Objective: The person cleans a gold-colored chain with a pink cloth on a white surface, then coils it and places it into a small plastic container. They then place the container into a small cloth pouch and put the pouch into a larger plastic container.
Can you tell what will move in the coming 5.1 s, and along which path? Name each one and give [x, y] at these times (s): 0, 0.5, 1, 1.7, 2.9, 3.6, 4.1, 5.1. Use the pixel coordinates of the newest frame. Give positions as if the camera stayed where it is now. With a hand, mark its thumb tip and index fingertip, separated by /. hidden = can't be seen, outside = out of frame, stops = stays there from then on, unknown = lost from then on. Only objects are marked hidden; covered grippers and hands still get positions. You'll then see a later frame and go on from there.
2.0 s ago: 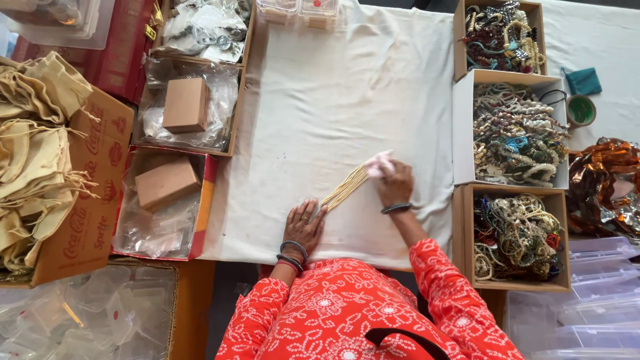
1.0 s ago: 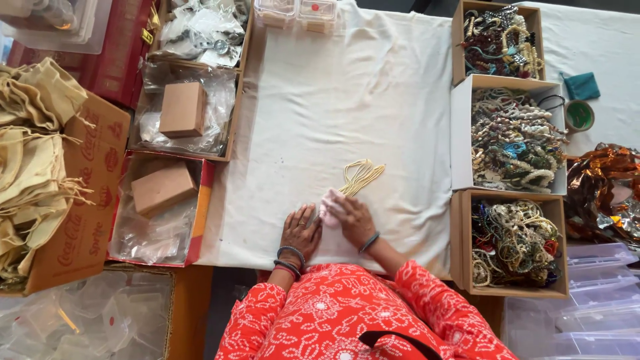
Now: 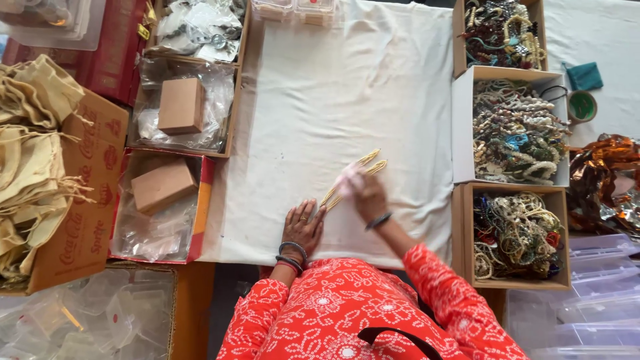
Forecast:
gold chain: [340, 187] [351, 182] [351, 180] [347, 183] [348, 186] [348, 187] [354, 188] [339, 191]
pink cloth: [350, 181] [385, 146] [378, 173] [379, 155] [425, 182] stops
left hand: [321, 223]/[324, 205] [320, 224]/[323, 207] [319, 224]/[323, 206] [320, 223]/[322, 206] [312, 217]/[308, 201] [333, 191]/[333, 171] [339, 190]/[342, 184] [310, 186]/[314, 168]
right hand: [355, 190]/[346, 177] [383, 153]/[381, 137] [385, 182]/[376, 165] [381, 163]/[379, 150] [364, 161]/[380, 156] [361, 169]/[357, 171] [347, 189]/[339, 191] [341, 189]/[340, 184]

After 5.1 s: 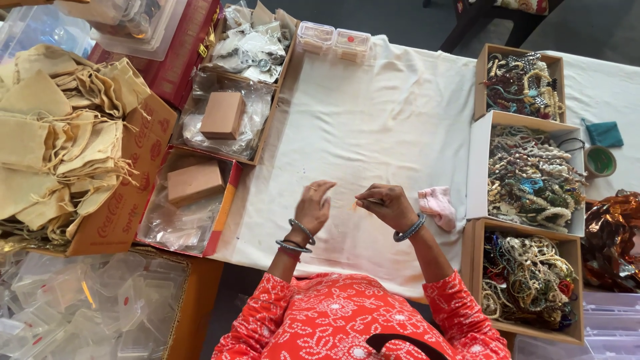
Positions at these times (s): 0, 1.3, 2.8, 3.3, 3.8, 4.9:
gold chain: [356, 205] [346, 192] [339, 193] [361, 207] [344, 192] [353, 198]
left hand: [329, 198]/[333, 182] [316, 189]/[329, 190] [333, 191]/[346, 179] [354, 212]/[365, 212] [340, 198]/[350, 182] [349, 207]/[364, 196]
right hand: [358, 202]/[357, 198] [367, 204]/[363, 197] [351, 223]/[347, 213] [366, 201]/[361, 193] [356, 218]/[352, 208] [363, 213]/[361, 204]

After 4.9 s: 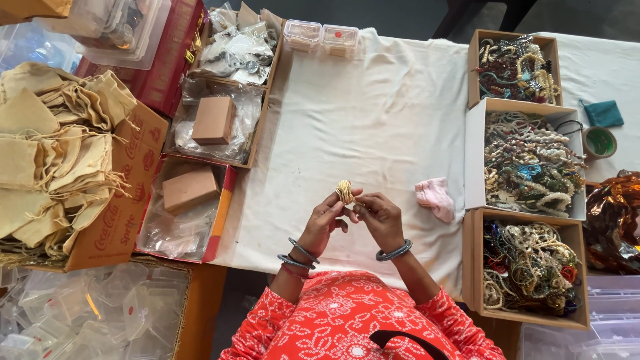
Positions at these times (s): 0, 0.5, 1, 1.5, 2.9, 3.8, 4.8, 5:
gold chain: [345, 192] [346, 194] [339, 192] [344, 196] [349, 214] [348, 211] [348, 225] [349, 222]
left hand: [340, 201]/[356, 190] [349, 207]/[357, 191] [336, 200]/[345, 186] [342, 206]/[351, 196] [346, 217]/[351, 217] [346, 214]/[351, 213] [342, 215]/[344, 222] [344, 212]/[344, 218]
right hand: [356, 207]/[354, 198] [357, 202]/[356, 197] [358, 205]/[360, 194] [354, 201]/[354, 195] [351, 213]/[343, 210] [352, 215]/[347, 204] [349, 223]/[346, 219] [350, 221]/[348, 216]

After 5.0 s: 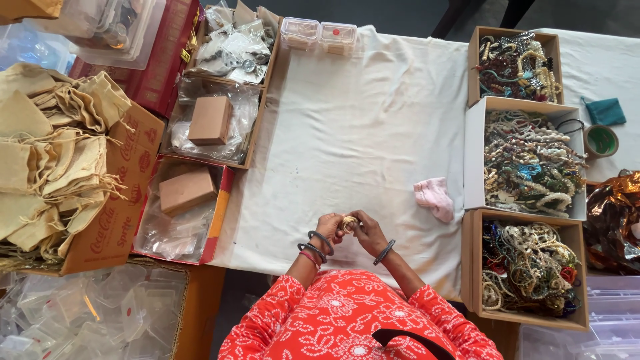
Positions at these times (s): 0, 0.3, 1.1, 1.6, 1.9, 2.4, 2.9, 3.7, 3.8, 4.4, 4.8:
gold chain: [349, 223] [342, 218] [364, 179] [366, 173] [360, 171] [363, 165] stops
small clear plastic bag: hidden hidden hidden hidden hidden hidden hidden hidden [174, 216] [273, 200] [334, 194]
left hand: [344, 213]/[343, 219] [339, 208]/[340, 211] [351, 186]/[353, 173] [363, 182]/[359, 169] [342, 183]/[329, 172] [210, 224]/[215, 220] [173, 256]/[166, 254] [182, 215]/[178, 213] [174, 215]/[166, 209] [258, 195]/[258, 195] [326, 198]/[323, 199]
right hand: [350, 222]/[347, 217] [349, 215]/[347, 209] [364, 176]/[368, 169] [366, 179]/[372, 173] [354, 182]/[362, 160] [358, 175]/[361, 176] [363, 184]/[371, 192] [364, 186]/[371, 195] [364, 187]/[371, 196] [344, 193]/[341, 190] [338, 198]/[333, 184]

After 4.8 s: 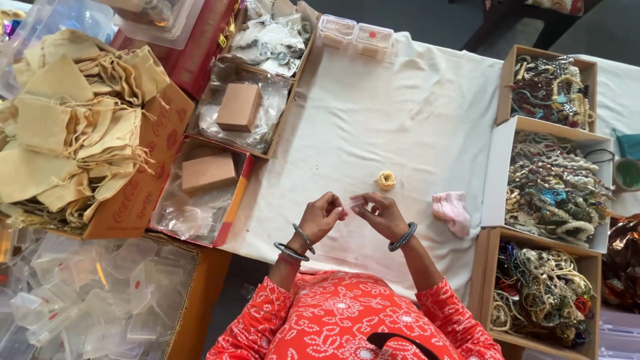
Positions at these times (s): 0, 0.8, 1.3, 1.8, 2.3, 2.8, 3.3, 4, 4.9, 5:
small clear plastic bag: [351, 205] [363, 207] [366, 211] [368, 215] [370, 205] [364, 208] [370, 210] [367, 209] [349, 203] [348, 203]
left hand: [342, 208]/[339, 209] [356, 206]/[359, 204] [377, 224]/[363, 186] [376, 224]/[364, 190] [371, 218]/[361, 192] [362, 206]/[362, 211] [364, 214]/[363, 192] [369, 221]/[368, 194] [359, 214]/[345, 188] [358, 214]/[345, 188]
right hand: [355, 210]/[352, 195] [376, 204]/[370, 200] [369, 210]/[366, 209] [373, 209]/[367, 209] [375, 207]/[371, 209] [365, 215]/[364, 213] [374, 210]/[375, 209] [359, 221]/[359, 213] [392, 179]/[394, 173] [390, 177]/[392, 172]

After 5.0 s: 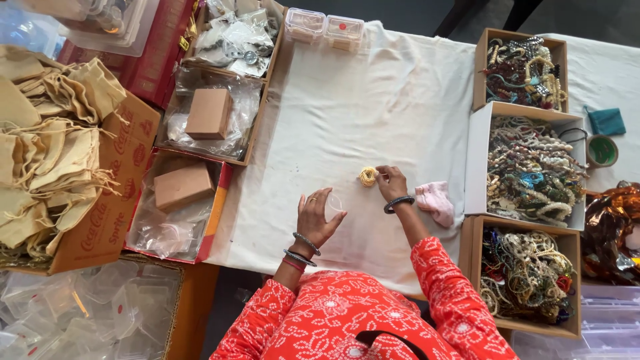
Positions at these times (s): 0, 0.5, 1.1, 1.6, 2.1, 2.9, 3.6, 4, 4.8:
gold chain: [368, 176] [367, 177] [372, 180] [378, 183] [358, 197] [349, 205] [348, 197] [349, 201] [356, 201]
small clear plastic bag: [334, 203] [334, 202] [336, 202] [342, 205] [346, 203] [347, 207] [349, 200] [351, 201] [356, 198]
left hand: [345, 213]/[330, 188] [343, 212]/[328, 188] [345, 213]/[331, 189] [350, 216]/[338, 188] [355, 214]/[344, 185] [360, 219]/[352, 188] [363, 209]/[347, 175] [365, 209]/[350, 175] [348, 197]/[348, 178]
right hand: [376, 173]/[377, 167] [380, 178]/[359, 164] [378, 187]/[373, 176] [380, 187]/[383, 183] [359, 204]/[362, 202] [357, 208]/[352, 196] [367, 194]/[366, 186] [363, 202]/[360, 191] [368, 199]/[369, 197]

